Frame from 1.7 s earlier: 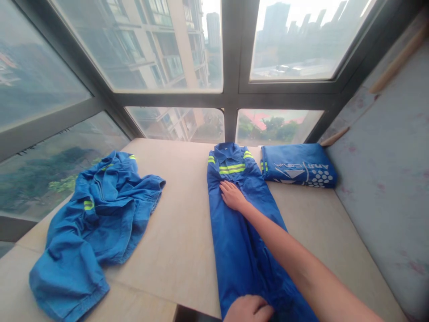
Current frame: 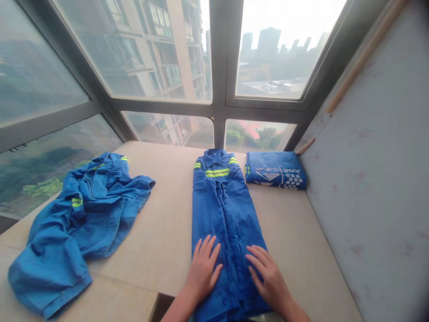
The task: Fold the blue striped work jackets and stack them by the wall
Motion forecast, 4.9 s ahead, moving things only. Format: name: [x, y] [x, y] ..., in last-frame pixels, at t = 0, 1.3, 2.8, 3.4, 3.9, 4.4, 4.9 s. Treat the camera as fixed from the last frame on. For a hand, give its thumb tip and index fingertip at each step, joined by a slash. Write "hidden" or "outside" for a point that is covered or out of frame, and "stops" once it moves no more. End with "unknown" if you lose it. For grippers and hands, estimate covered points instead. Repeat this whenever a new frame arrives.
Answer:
blue striped work jacket with white logo: [226, 224] [227, 224] [229, 229] [221, 221] [220, 207] stops
left hand: [220, 266]/[224, 247] [216, 295]/[224, 285] [236, 246]/[240, 229] [209, 246]/[213, 235] [196, 220]/[196, 219] [201, 208]/[200, 209] [197, 205]/[194, 202]
right hand: [253, 267]/[243, 254] [263, 279]/[257, 273] [238, 317]/[228, 311] [223, 245]/[220, 244] [240, 191]/[241, 187] [248, 203]/[247, 203] [241, 196]/[240, 191]

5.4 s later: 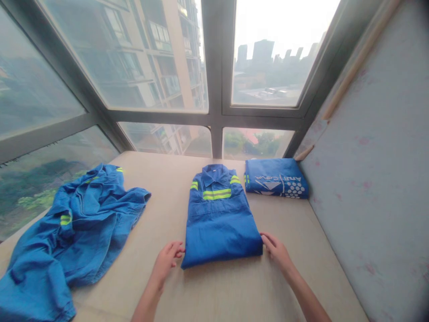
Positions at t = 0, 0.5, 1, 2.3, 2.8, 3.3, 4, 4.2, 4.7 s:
blue striped work jacket with white logo: [220, 221] [221, 221] [220, 226] [224, 254] [224, 248] [218, 214] [219, 209] [221, 210] [220, 212]
left hand: [181, 241]/[184, 244] [186, 259]/[185, 254] [183, 268]/[185, 259] [185, 252]/[201, 248] [190, 249]/[202, 239] [192, 215]/[195, 218] [193, 216]/[192, 214] [193, 216]/[192, 213] [192, 211]/[193, 215]
right hand: [262, 237]/[258, 235] [259, 245]/[258, 242] [261, 250]/[259, 243] [258, 247]/[245, 246] [256, 240]/[244, 234] unknown

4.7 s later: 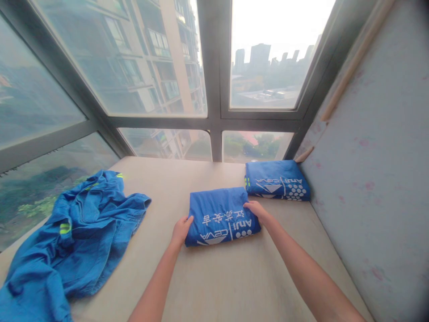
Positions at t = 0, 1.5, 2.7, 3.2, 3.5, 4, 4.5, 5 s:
blue striped work jacket with white logo: [221, 217] [279, 171] [282, 177] stops
lighter blue striped work jacket: [74, 241] [74, 241] [74, 241] [74, 241] [74, 241] [68, 254] [99, 256] [162, 251]
left hand: [193, 217]/[195, 221] [252, 168]/[250, 168] [248, 262]/[242, 239] [236, 262]/[234, 247] [146, 225]/[141, 219] [135, 227]/[124, 224] [163, 242]/[155, 232] [205, 266]/[200, 247]
right hand: [243, 207]/[242, 209] [309, 170]/[308, 165] [273, 245]/[275, 233] [275, 247]/[277, 235] [275, 250]/[277, 237] [276, 251]/[278, 238] [275, 249]/[277, 237] [275, 247]/[275, 235]

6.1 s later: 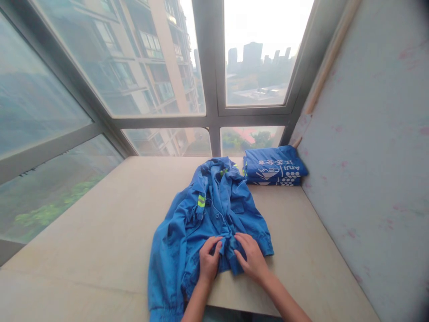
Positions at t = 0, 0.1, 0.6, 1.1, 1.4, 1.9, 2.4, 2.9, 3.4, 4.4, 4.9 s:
lighter blue striped work jacket: [209, 224] [210, 224] [206, 231] [206, 235] [207, 233] [206, 234] [205, 234] [207, 236] [207, 236] [210, 237] [211, 235]
left hand: [221, 244]/[224, 241] [210, 237]/[214, 242] unknown
right hand: [238, 252]/[234, 237] [236, 258]/[233, 240] [256, 228]/[252, 230] [301, 225]/[299, 220] [250, 256]/[242, 251] [243, 256]/[232, 246] [231, 290]/[217, 275] [266, 246]/[263, 246] [274, 252]/[273, 249] [244, 237]/[238, 229] [239, 244]/[229, 230]

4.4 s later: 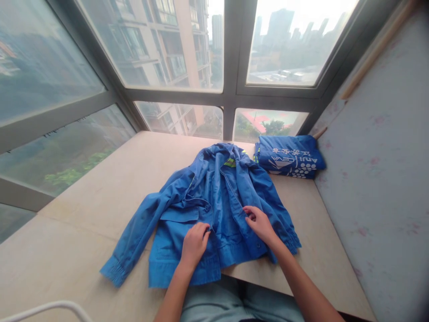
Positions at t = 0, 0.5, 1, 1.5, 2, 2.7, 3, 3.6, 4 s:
left hand: [207, 232]/[211, 229] [209, 219]/[207, 220] [227, 227]/[227, 228] [223, 227]/[223, 228] [223, 228]/[225, 227] [222, 223]/[220, 223] [228, 227]/[226, 226] [226, 229]/[229, 227] [230, 225]/[229, 226]
right hand: [247, 218]/[242, 210] [241, 223]/[233, 210] [236, 222]/[233, 222] [232, 228]/[226, 228] [229, 227]/[226, 224] [227, 226]/[226, 226] [233, 226]/[231, 224] [231, 229]/[229, 225] [234, 228]/[228, 226]

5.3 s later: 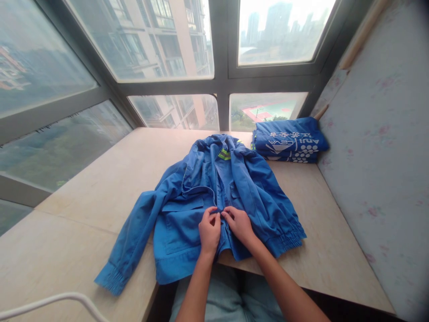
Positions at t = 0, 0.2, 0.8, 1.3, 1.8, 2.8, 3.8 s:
lighter blue striped work jacket: [217, 200] [217, 201] [217, 204] [217, 206] [216, 204] [217, 205] [216, 214]
left hand: [219, 214]/[217, 209] [219, 215]/[218, 208] [212, 247]/[212, 227] [179, 274]/[191, 256] [168, 254]/[178, 243] unknown
right hand: [224, 213]/[223, 215] [222, 211]/[223, 216] [233, 217]/[232, 219] [243, 226]/[237, 216] [227, 261]/[222, 254] [216, 256]/[212, 256] [235, 205]/[226, 199]

